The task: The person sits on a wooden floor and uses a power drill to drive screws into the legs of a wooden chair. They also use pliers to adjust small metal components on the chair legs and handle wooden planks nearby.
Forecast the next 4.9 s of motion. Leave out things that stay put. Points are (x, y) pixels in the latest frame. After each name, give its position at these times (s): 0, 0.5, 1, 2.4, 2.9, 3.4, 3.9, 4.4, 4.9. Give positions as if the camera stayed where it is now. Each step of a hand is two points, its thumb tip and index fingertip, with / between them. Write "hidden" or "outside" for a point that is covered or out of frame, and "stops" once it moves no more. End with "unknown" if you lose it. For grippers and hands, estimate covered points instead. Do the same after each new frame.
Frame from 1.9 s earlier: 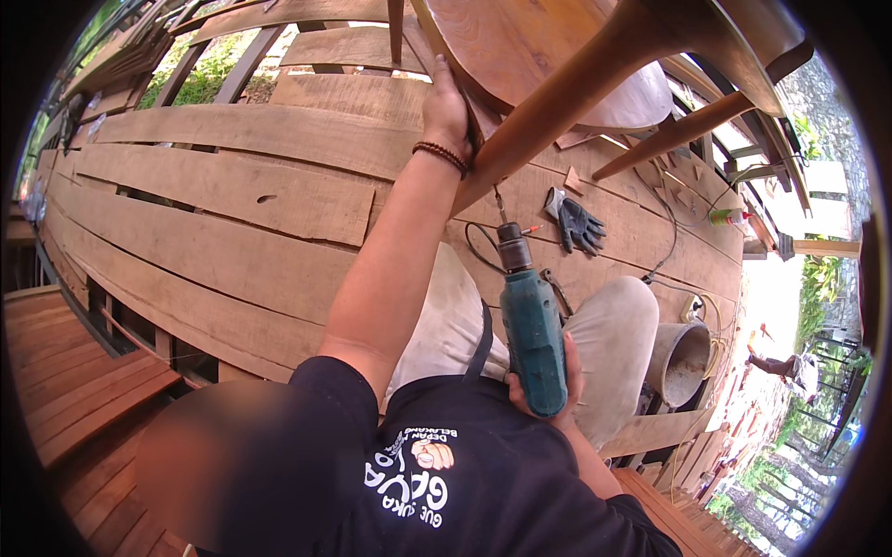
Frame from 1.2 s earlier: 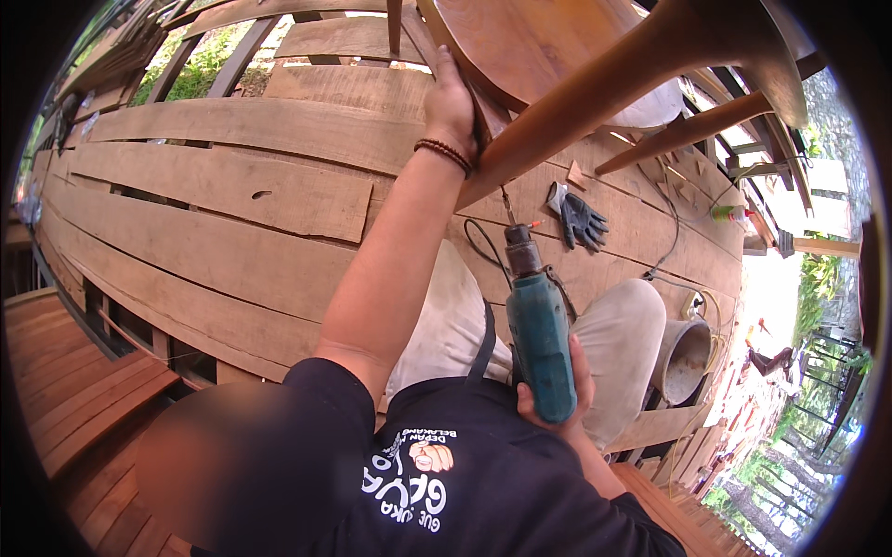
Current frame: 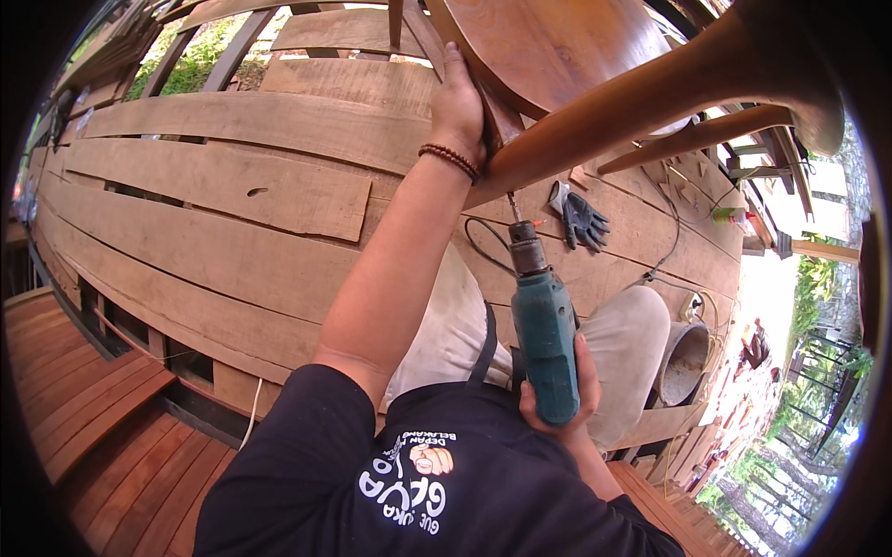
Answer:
teal power drill: (544, 330) (544, 331) (543, 320) (552, 309) (555, 309) (557, 305) (563, 308) (555, 362) (533, 319)
wooden armchair: (578, 56) (579, 60) (577, 55) (572, 38) (572, 38) (570, 32) (563, 34) (558, 37) (563, 44)
left hand: (444, 47)/(485, 61) (443, 46)/(486, 61) (443, 48)/(487, 67) (451, 51)/(492, 64) (453, 52)/(493, 66) (456, 54)/(498, 68) (468, 65)/(513, 79) (476, 76)/(531, 100) (474, 76)/(533, 103)
right hand: (527, 385)/(581, 336) (528, 382)/(582, 334) (531, 374)/(583, 325) (541, 357)/(581, 318) (544, 357)/(584, 317) (543, 358)/(585, 316) (550, 359)/(585, 328) (551, 406)/(582, 373) (547, 371)/(554, 320)

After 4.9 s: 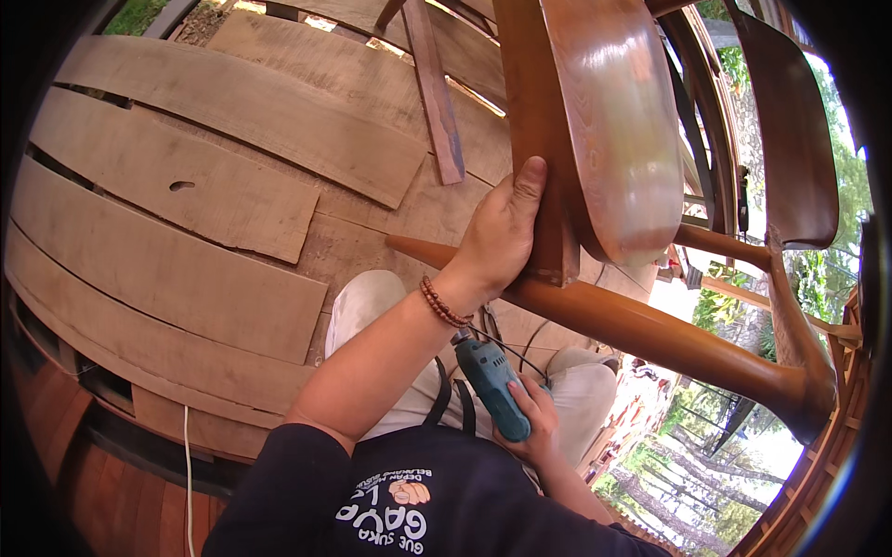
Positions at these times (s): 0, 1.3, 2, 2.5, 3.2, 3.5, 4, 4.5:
teal power drill: (489, 376) (516, 372) (583, 434) (562, 297) (481, 210) (473, 212) (488, 220) (482, 222)
wooden armchair: (620, 146) (632, 141) (670, 200) (683, 198) (708, 199) (674, 187) (687, 207) (684, 219)
left hand: (531, 160)/(562, 192) (524, 160)/(550, 189) (474, 282)/(471, 264) (807, 308)/(793, 231) (796, 310)/(790, 283) (763, 300)/(749, 281) (802, 302)/(789, 288) (811, 312)/(809, 278)
right hand: (498, 421)/(513, 384) (521, 411)/(528, 368) (533, 437)/(567, 398) (541, 297)/(548, 269) (478, 207)/(466, 212) (479, 212)/(473, 216) (487, 232)/(493, 232) (480, 338)/(481, 336)

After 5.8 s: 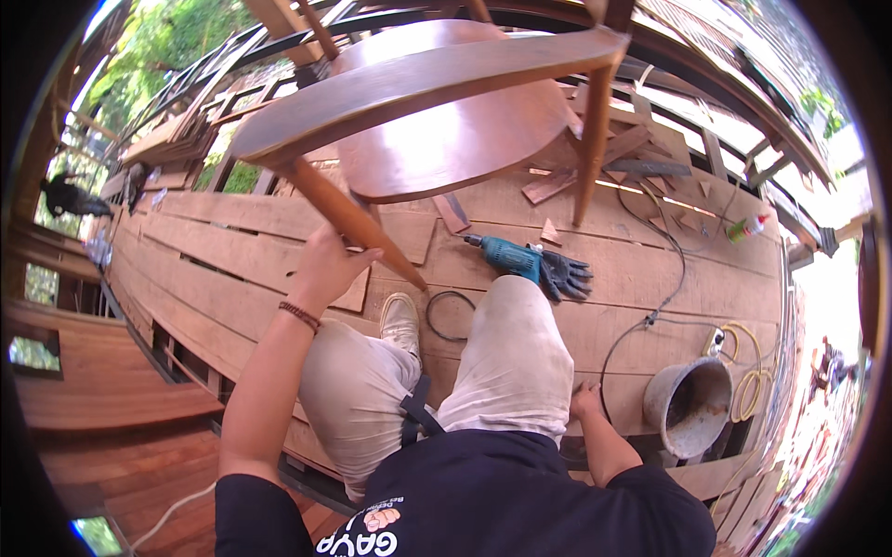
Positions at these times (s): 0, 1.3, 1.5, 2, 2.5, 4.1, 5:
grey bucket of screws: (690, 407) (704, 415) (693, 412) (649, 407) stops
left hand: (386, 250)/(371, 226) (351, 223)/(337, 196) (349, 219)/(334, 195) (342, 215)/(326, 191) (343, 221)/(323, 184) (338, 220)/(339, 221) (316, 210)/(315, 207)
right hand: (566, 394)/(588, 383) (660, 408)/(669, 408) (645, 416)/(646, 416) (669, 414)/(666, 416) (643, 401)/(643, 399) (529, 367)/(532, 369) (529, 391)/(534, 387)

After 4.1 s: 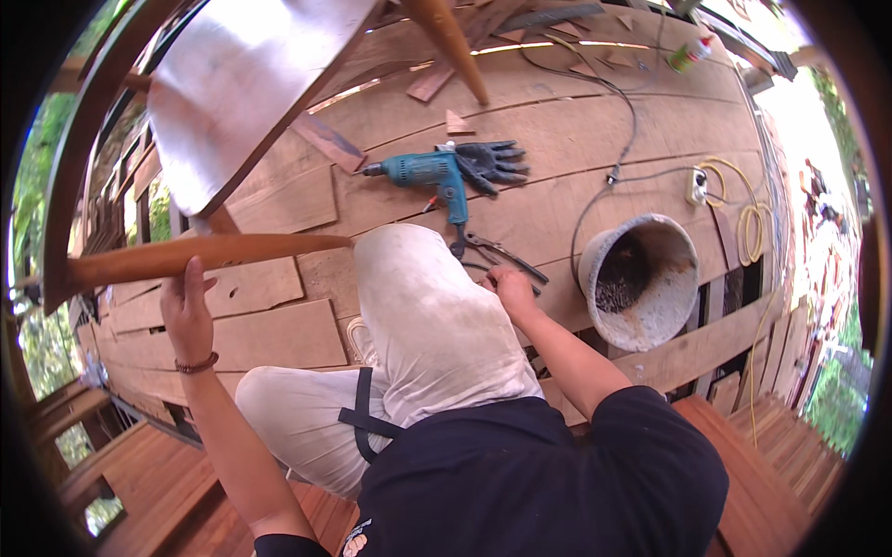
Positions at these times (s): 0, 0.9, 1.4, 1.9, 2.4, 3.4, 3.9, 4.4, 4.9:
left hand: (189, 261)/(199, 255) (173, 261)/(181, 251) (172, 251)/(174, 242) (177, 246)/(175, 238) (175, 247)/(170, 238) (175, 245)/(172, 235) (177, 246)/(173, 236) (200, 259)/(202, 254) (243, 264)/(226, 261)
right hand: (488, 282)/(493, 281) (502, 304)/(507, 296) (616, 270)/(615, 266) (627, 275)/(625, 270) (610, 284)/(611, 280) (605, 304)/(602, 297) (610, 305)/(603, 297) (621, 277)/(624, 276) (592, 215)/(590, 209)

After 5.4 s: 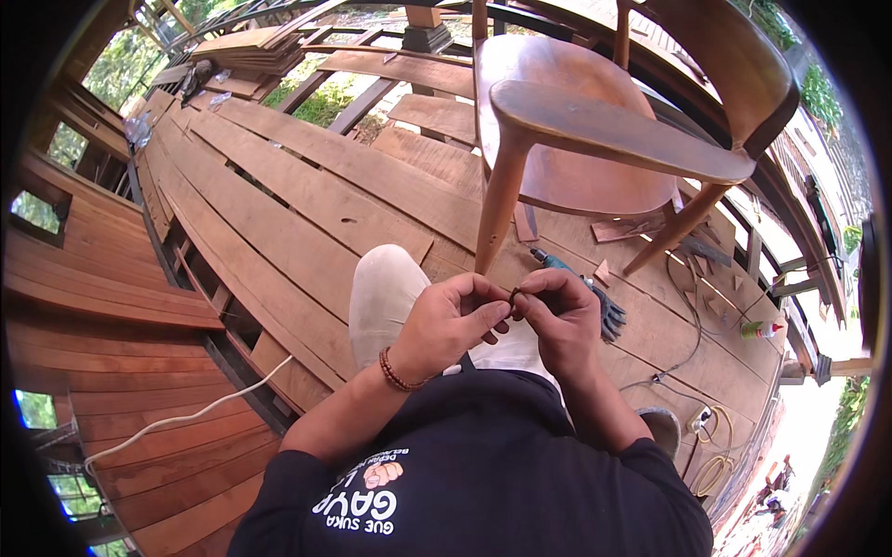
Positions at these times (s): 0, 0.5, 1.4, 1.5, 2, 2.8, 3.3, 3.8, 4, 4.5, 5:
small dark screw: (513, 295) (495, 315) (480, 328) (479, 324) (474, 322) (469, 309) (473, 321) stops
left hand: (503, 304)/(505, 303) (484, 319)/(484, 324) (467, 321)/(471, 332) (467, 321)/(471, 330) (465, 324)/(464, 331) (458, 315)/(456, 320) (467, 320)/(465, 325) (465, 327)/(463, 332) (463, 330)/(460, 332) (465, 327)/(468, 329) (465, 325)/(469, 337)
right hand: (520, 298)/(524, 289) (500, 322)/(499, 320) (483, 328)/(482, 326) (482, 326)/(481, 324) (477, 327)/(476, 326) (496, 321)/(497, 313) (480, 319)/(476, 320) (484, 321)/(478, 322) (487, 321)/(478, 321) (488, 319)/(485, 322) (483, 327)/(481, 327)

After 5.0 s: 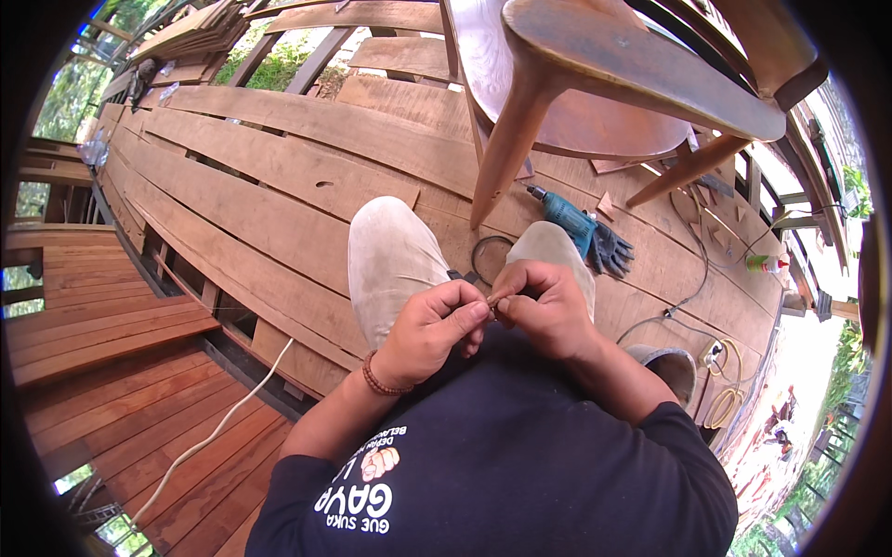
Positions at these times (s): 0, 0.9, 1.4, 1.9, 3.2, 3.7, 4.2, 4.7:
small dark screw: (492, 304) (490, 276) (487, 285) (501, 263) (499, 196) (495, 193) stops
left hand: (481, 304)/(487, 316) (475, 276)/(480, 279) (479, 291)/(478, 291) (468, 271)/(462, 266) (475, 159)/(475, 134) (481, 155)/(486, 131) stops
right hand: (502, 303)/(499, 304) (496, 274)/(502, 280) (497, 295)/(501, 292) (508, 270)/(509, 268) (504, 203)/(501, 199) (498, 198)/(493, 197) stops

